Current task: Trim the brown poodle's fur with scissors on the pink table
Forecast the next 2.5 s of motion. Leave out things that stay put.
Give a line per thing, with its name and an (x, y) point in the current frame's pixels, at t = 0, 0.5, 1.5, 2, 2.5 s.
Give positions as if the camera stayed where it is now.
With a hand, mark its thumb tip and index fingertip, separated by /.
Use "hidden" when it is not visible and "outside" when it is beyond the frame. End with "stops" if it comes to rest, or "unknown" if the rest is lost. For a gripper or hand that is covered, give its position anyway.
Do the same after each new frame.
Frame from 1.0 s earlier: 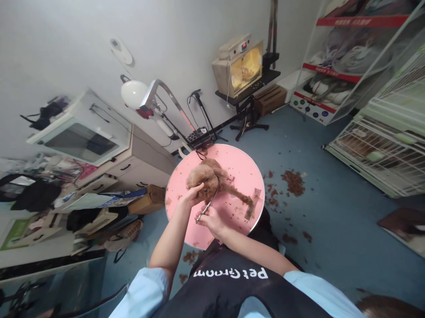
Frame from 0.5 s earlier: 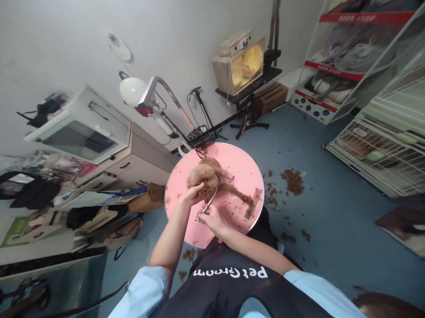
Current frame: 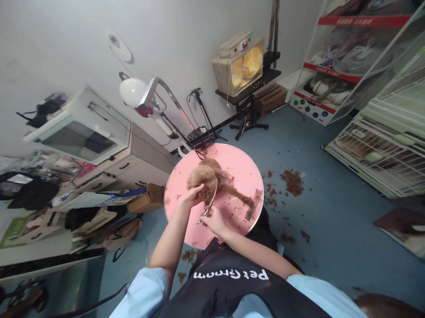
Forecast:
right hand: (200, 218)/(204, 210) (204, 217)/(207, 211) (211, 216)/(212, 210) (205, 221)/(208, 213) (196, 216)/(200, 208)

